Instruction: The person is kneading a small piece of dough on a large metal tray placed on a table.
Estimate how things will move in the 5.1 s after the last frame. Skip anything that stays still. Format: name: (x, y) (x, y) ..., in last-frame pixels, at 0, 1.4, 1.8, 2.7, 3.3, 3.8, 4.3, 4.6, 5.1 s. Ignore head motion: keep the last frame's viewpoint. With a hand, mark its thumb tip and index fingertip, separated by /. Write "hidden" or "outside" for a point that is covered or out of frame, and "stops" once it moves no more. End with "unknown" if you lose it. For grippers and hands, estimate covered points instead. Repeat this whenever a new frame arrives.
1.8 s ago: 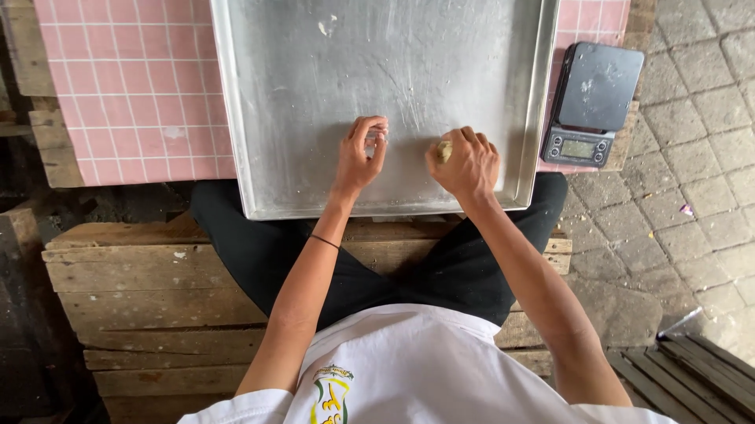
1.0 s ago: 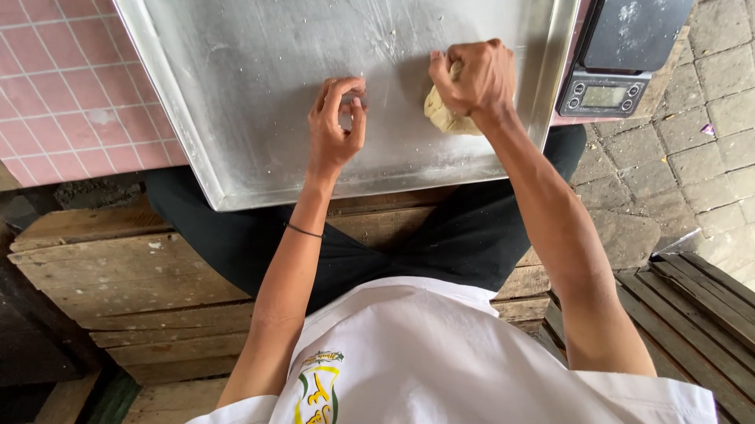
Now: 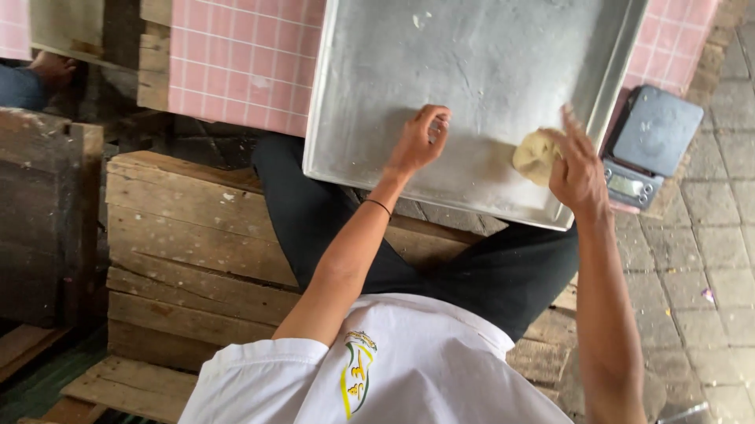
pale yellow lump of dough: (539, 157) (527, 128) (532, 139) (518, 170) (525, 150) (524, 151) (548, 149) (536, 151) (527, 153)
left hand: (445, 124)/(451, 115) (445, 120)/(452, 111) (444, 125)/(453, 116) (444, 119)/(454, 112) (387, 83)/(381, 49) (389, 84)/(388, 48) stops
right hand: (564, 155)/(542, 133) (508, 95)/(514, 113) (531, 110)/(525, 128) (496, 171)/(513, 148) (507, 133)/(512, 138) (509, 128)/(517, 134) (578, 130)/(566, 131) (540, 146)/(549, 132) (501, 147)/(517, 138)

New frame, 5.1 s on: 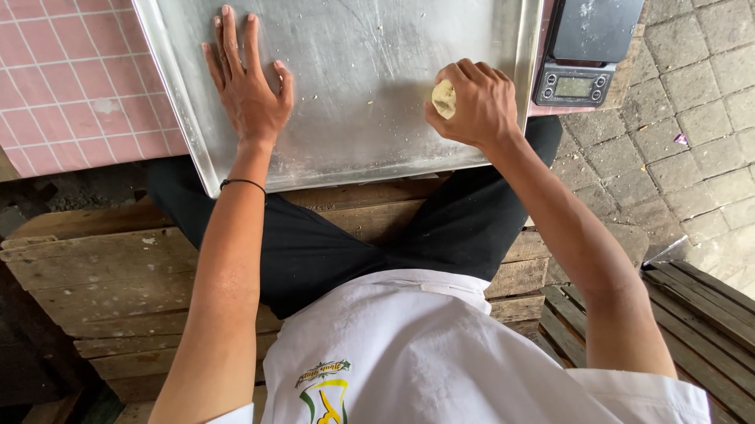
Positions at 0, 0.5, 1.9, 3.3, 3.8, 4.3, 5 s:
pale yellow lump of dough: (458, 99) (459, 69) (474, 104) hidden (477, 83) (491, 112) (476, 87)
left hand: (274, 63)/(251, 16) (273, 58)/(249, 15) (276, 61)/(251, 23) (272, 57)/(242, 26) (278, 57)/(253, 28) (280, 58)/(255, 31) (275, 56)/(255, 11)
right hand: (427, 100)/(443, 82) (425, 54)/(438, 67) (497, 90)/(469, 83) unknown

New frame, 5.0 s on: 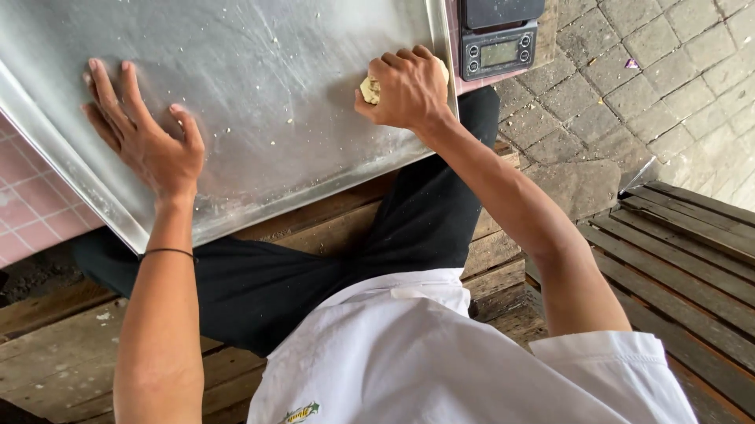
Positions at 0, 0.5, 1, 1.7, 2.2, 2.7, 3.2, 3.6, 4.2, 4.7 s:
pale yellow lump of dough: (395, 85) (389, 73) (383, 94) (376, 84) (378, 76) (374, 74) (366, 57) (377, 47) (406, 103) (391, 109)
left hand: (168, 106)/(128, 65) (169, 109)/(127, 66) (180, 125)/(133, 82) (184, 120)/(139, 79) (182, 118)/(138, 77) (175, 107)/(130, 66) (168, 104)/(127, 60) (174, 108)/(128, 66) (180, 110)/(137, 70) (177, 103)/(135, 68)
right hand: (357, 88)/(382, 78) (346, 67)/(369, 64) (387, 80)/(384, 71) (380, 98)/(366, 61) (385, 92)/(371, 57) (344, 82)/(356, 59) (334, 53)/(355, 47) (353, 7)/(359, 12) (420, 90)/(405, 73) (373, 129)/(377, 95)

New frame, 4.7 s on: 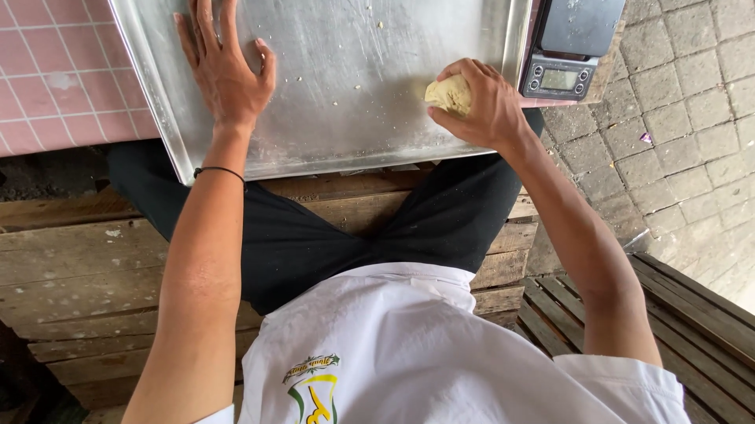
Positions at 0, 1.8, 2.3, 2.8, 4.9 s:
pale yellow lump of dough: (453, 95) (459, 60) (459, 106) (445, 94) (472, 77)
right hand: (432, 110)/(443, 79) (507, 21)/outside (462, 131)/(457, 90) (417, 99)/(441, 76) (497, 81)/(487, 49)

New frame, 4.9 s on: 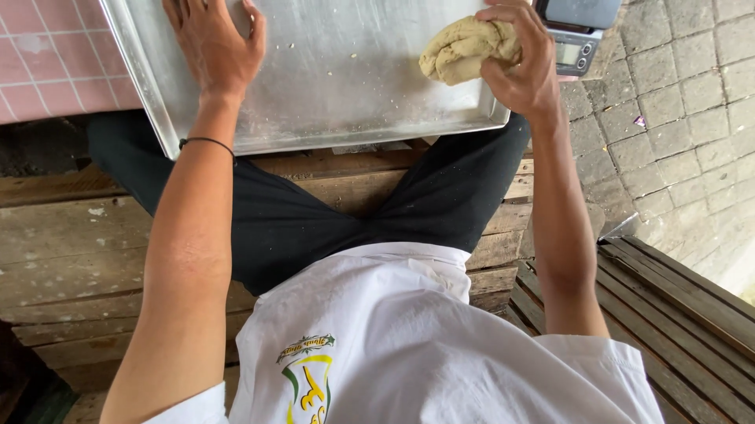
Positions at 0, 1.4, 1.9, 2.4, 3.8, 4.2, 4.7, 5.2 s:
pale yellow lump of dough: (470, 49) (448, 49) (439, 59) (437, 24) (421, 77) (418, 42) (421, 43) (458, 81)
right hand: (494, 54)/(485, 19) (456, 32)/(454, 18) (414, 64)/(425, 31) (412, 11)/(425, 9) (392, 73)/(409, 64) (393, 20)/(406, 42) outside/(426, 21) (465, 67)/(480, 69)

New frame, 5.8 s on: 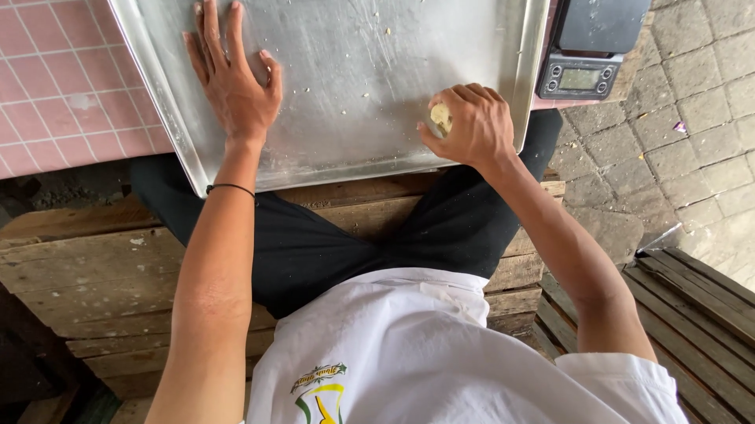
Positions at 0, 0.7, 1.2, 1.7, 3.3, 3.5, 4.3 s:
pale yellow lump of dough: (452, 118) (456, 89) (474, 90) (488, 106) hidden (476, 68) (471, 100)
right hand: (423, 122)/(435, 109) (427, 68)/(446, 83) (474, 37)/(467, 65) (514, 103)/(491, 74) unknown

